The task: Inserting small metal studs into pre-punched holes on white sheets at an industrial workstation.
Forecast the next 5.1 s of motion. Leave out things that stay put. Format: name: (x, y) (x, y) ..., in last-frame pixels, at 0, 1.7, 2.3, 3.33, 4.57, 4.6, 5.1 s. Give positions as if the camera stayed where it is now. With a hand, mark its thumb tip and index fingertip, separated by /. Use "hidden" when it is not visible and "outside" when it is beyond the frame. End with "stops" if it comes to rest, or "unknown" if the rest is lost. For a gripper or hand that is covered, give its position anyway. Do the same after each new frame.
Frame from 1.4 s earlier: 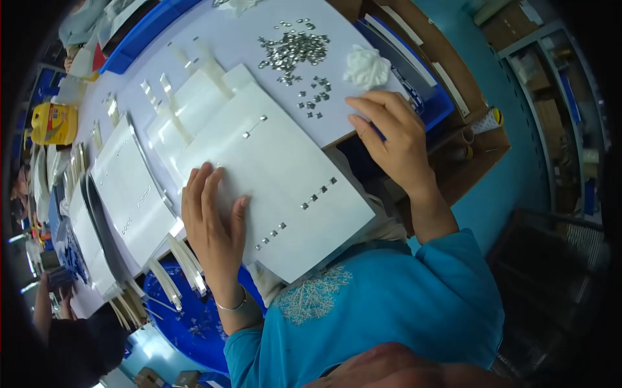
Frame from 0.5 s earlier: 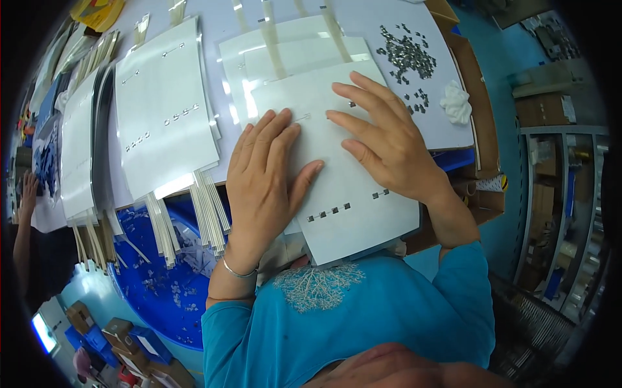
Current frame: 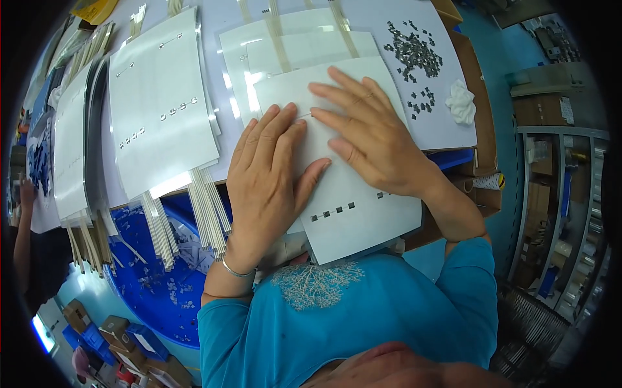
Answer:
white plastic sheet with studs: (338, 157) (339, 157) (343, 158) (337, 155) (194, 116) (176, 107) (154, 105)
small square metal stud: hidden (382, 118) (277, 125) (124, 49) stops
left hand: (320, 159)/(300, 121) (302, 166)/(290, 138) (312, 167)/(293, 141) (297, 160)/(283, 122) (146, 219)/(103, 184) (124, 203)/(89, 168) (118, 164)/(104, 141)
right hand: (334, 139)/(319, 109) (388, 132)/(378, 111) (319, 140)/(298, 126) (429, 186)/(430, 165) (415, 230)/(407, 229) (414, 226)/(407, 225) (415, 203)/(408, 198)

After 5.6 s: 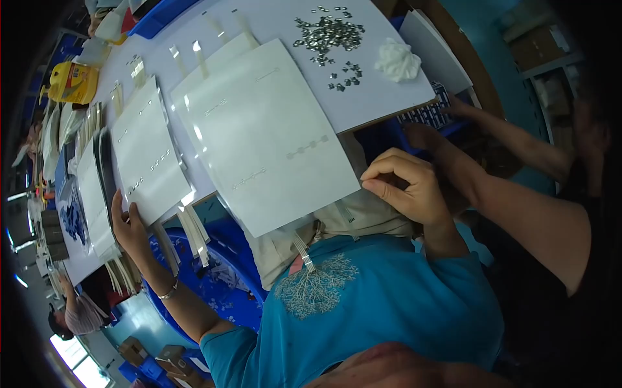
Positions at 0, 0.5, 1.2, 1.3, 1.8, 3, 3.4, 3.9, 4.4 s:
white plastic sheet with printed pads: (269, 136) (261, 136) (261, 140) (239, 144) (262, 136) (278, 129) (288, 130) (289, 127) (287, 118)
left hand: (130, 206)/(116, 191) (122, 202)/(113, 188) (225, 192)/(211, 163) (242, 181)/(228, 149) (263, 170)/(246, 136) (284, 169)/(256, 129) (289, 173)/(260, 133) (288, 169)/(262, 130) (284, 157)/(257, 118)
right hand: (364, 182)/(367, 175) (344, 179)/(356, 175) (341, 165)/(358, 162) (345, 162)/(363, 158) (409, 96)/(414, 78) (395, 94)/(400, 89) (374, 97)/(371, 83) (380, 104)/(375, 90) (385, 111)/(381, 95)

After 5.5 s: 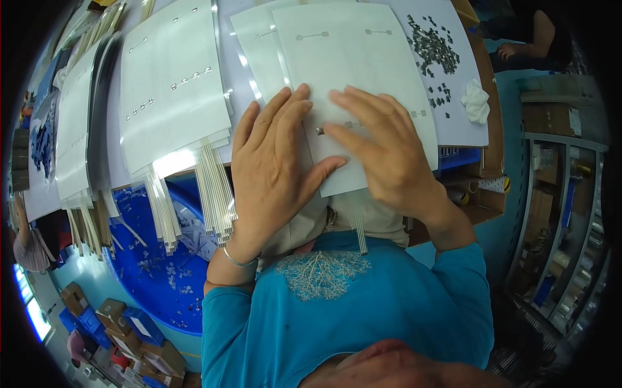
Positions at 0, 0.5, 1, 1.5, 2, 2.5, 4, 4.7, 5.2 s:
small square metal stud: hidden hidden hidden hidden hidden hidden (444, 116) (448, 116) (329, 126)
left hand: (338, 158)/(308, 102) (324, 160)/(311, 124) (322, 162)/(315, 124) (308, 159)/(311, 124) (303, 161)/(306, 125) (310, 161)/(303, 117) (319, 167)/(322, 125) (319, 164)/(320, 125) (331, 164)/(314, 108)
right hand: (358, 146)/(333, 128) (384, 129)/(378, 113) (379, 127)/(376, 112) (436, 117)/(438, 102) (432, 117)/(431, 104) (434, 129)/(429, 112) (447, 130)/(452, 116) (445, 131)/(446, 117) (356, 145)/(352, 120)

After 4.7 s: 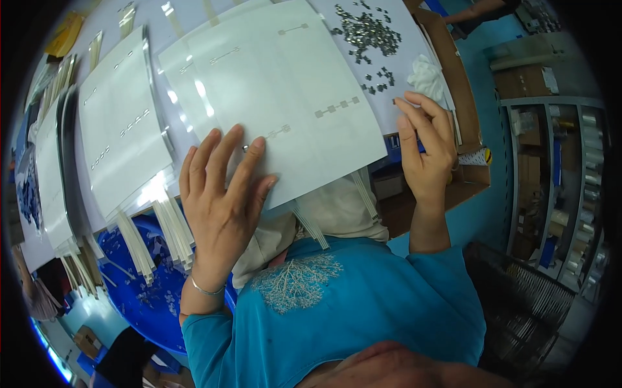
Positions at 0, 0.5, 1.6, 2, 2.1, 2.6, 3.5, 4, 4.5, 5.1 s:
white plastic sheet with printed pads: (289, 100) (277, 97) (277, 97) (277, 96) (277, 96) (280, 95) (282, 82) (272, 80) (276, 80) (270, 79)
small square metal stud: (395, 101) (257, 143) stops
left hand: (268, 178)/(259, 140) (279, 176)/(247, 127) (278, 175)/(248, 131) (278, 176)/(251, 132) unknown
right hand: (396, 118)/(394, 102) (297, 154)/(287, 129) (308, 154)/(288, 134) (308, 143)/(283, 133) (308, 140)/(282, 133) (315, 149)/(291, 147) (290, 144)/(284, 124) (286, 144)/(282, 129) (282, 140)/(278, 125) (278, 137)/(276, 122)

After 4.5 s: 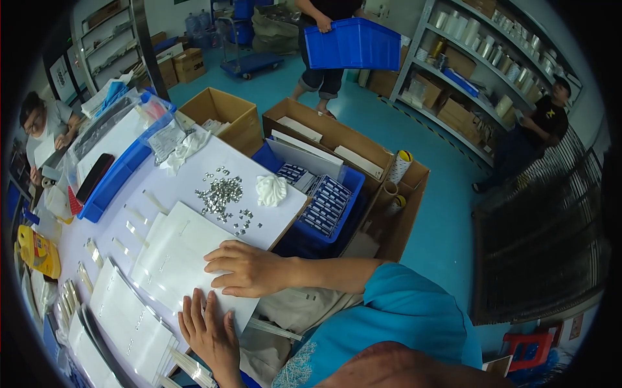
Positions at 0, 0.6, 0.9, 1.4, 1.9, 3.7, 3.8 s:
white plastic sheet with printed pads: (199, 262) (197, 262) (199, 266) (201, 269) (200, 267) (197, 271) (195, 274)
left hand: (229, 312)/(208, 295) (224, 312)/(205, 294) (219, 311)/(202, 294) (219, 313)/(203, 301) (219, 310)/(200, 302) (233, 291)/(207, 293) (233, 292)/(207, 293)
right hand: (226, 293)/(218, 286) (224, 293)/(216, 285) (221, 293)/(215, 286) (218, 295)/(213, 288) (212, 293)/(208, 286) (234, 254)/(222, 250) (233, 255)/(222, 251)

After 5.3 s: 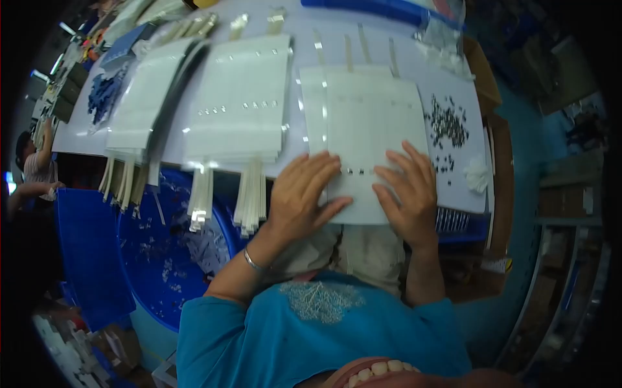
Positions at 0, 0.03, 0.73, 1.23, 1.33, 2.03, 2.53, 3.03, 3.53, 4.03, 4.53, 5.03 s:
small square metal stud: hidden hidden (450, 178) (447, 178) (449, 182) (451, 181) (373, 170) stops
left hand: (347, 196)/(337, 162) (346, 196)/(336, 162) (352, 213)/(344, 171) (348, 207)/(345, 168) (347, 203)/(345, 165) (350, 199)/(349, 160) (354, 202)/(349, 162) (352, 198)/(350, 160) (355, 201)/(358, 160) (353, 203)/(365, 168) (358, 198)/(364, 149) (364, 196)/(362, 142)
right hand: (379, 184)/(381, 170) (379, 183)/(380, 168) (434, 198)/(445, 185) (442, 195)/(448, 182) (445, 195)/(451, 185) (449, 198)/(452, 184) (389, 192)/(378, 174) (378, 197)/(377, 166) (434, 182)/(443, 160) (451, 195)/(453, 183) (453, 191)/(456, 181) (430, 191)/(433, 173)

